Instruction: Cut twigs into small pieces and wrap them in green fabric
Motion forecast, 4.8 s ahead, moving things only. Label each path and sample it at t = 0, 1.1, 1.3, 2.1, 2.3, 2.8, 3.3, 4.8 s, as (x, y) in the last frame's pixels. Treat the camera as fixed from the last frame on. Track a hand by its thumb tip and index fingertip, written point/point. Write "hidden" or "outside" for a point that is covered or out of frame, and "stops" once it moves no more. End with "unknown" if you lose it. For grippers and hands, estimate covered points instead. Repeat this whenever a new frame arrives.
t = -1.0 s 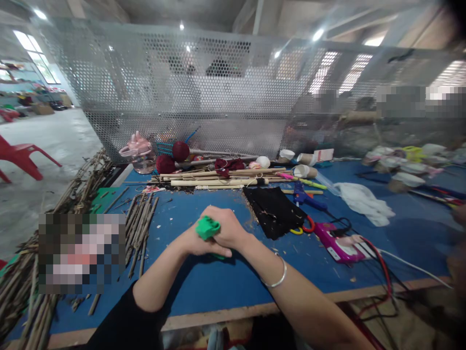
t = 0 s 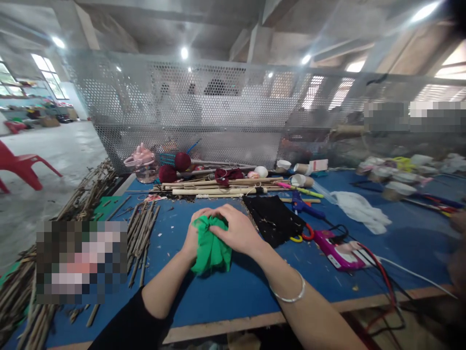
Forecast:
green fabric bundle: (212, 245) (218, 248) (217, 246) (222, 244) (223, 250) (223, 240) (220, 228) (221, 228)
left hand: (216, 226)/(217, 214) (226, 233)/(225, 217) (223, 235)/(224, 224) (225, 235)/(226, 217) (221, 234)/(222, 214) (221, 230)/(225, 225) (211, 222)/(216, 213) (211, 222)/(215, 203)
right hand: (211, 226)/(213, 219) (212, 208)/(211, 213) (204, 210)/(202, 203) (220, 210)/(218, 216) (213, 217)/(212, 225) (222, 207)/(224, 202) (226, 207)/(226, 215) (227, 203)/(226, 212)

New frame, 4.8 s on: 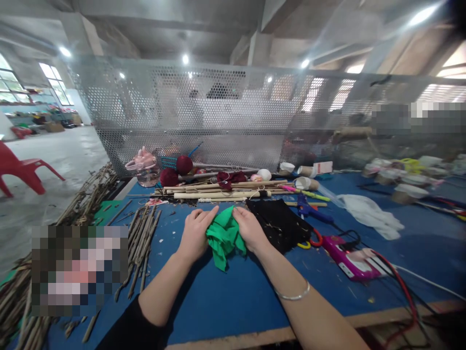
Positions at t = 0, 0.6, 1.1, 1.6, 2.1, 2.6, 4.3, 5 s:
green fabric bundle: (225, 235) (214, 248) (198, 233) (207, 237) (212, 240) (213, 239) (214, 232) (224, 227)
left hand: (214, 229)/(217, 209) (213, 229)/(219, 223) (212, 224)/(209, 222) unknown
right hand: (230, 209)/(229, 218) (210, 232)/(214, 243) (230, 224)/(229, 213) (224, 221)/(218, 221) (218, 225)/(222, 227) (219, 226)/(229, 235) (213, 244)/(210, 224) (217, 197)/(219, 206)

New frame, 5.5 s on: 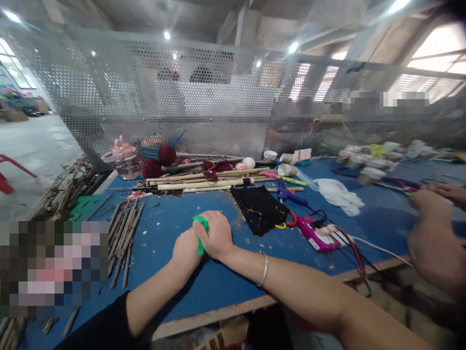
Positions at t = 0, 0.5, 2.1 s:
green fabric bundle: (201, 234) (198, 214) (205, 218)
left hand: (202, 235)/(204, 234) (193, 207)/(195, 210) (199, 206)/(199, 183)
right hand: (196, 223)/(198, 221) (196, 201)/(198, 194) (192, 209)/(191, 210)

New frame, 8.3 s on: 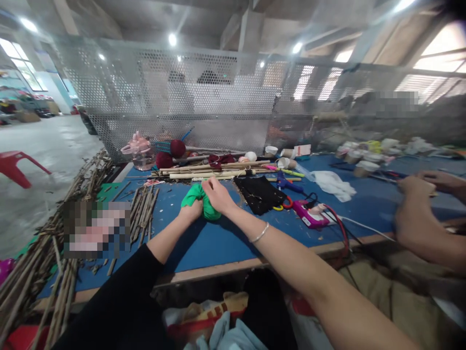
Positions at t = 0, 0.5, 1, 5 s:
green fabric bundle: (204, 202) (212, 203) (199, 221) (205, 200)
right hand: (200, 190)/(203, 195) (205, 175)/(207, 183) (203, 212)/(203, 206) (211, 192)/(206, 193)

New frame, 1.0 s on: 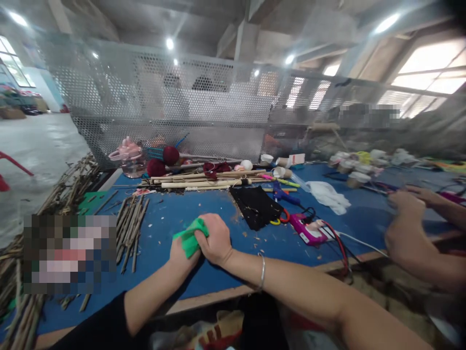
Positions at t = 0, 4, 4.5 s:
green fabric bundle: (192, 237) (200, 211) (202, 221)
left hand: (200, 235)/(206, 234) (196, 209)/(199, 213) (203, 219)/(207, 214)
right hand: (196, 229)/(197, 221) (206, 203)/(201, 205) (199, 204)/(203, 217)

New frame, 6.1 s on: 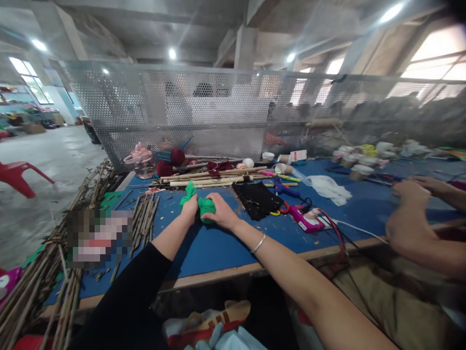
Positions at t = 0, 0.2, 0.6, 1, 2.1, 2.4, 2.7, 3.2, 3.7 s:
green fabric bundle: (201, 204) (203, 208) (202, 225) (210, 219) (199, 206) (201, 214) (204, 214) (209, 209) (202, 209)
left hand: (196, 195)/(200, 202) (203, 205)/(202, 208) (213, 224)/(218, 222) (216, 218)/(216, 221) (200, 203)/(202, 208) (211, 217)/(208, 222) (211, 213)/(209, 221) (205, 196)/(209, 201) (201, 189)/(201, 201)
right hand: (201, 218)/(204, 200) (201, 226)/(204, 206) (201, 215)/(203, 213) (210, 203)/(208, 212) (201, 200)/(203, 205) (200, 214)/(202, 205) (205, 205)/(203, 206) (209, 191)/(205, 188) (204, 223)/(199, 205)

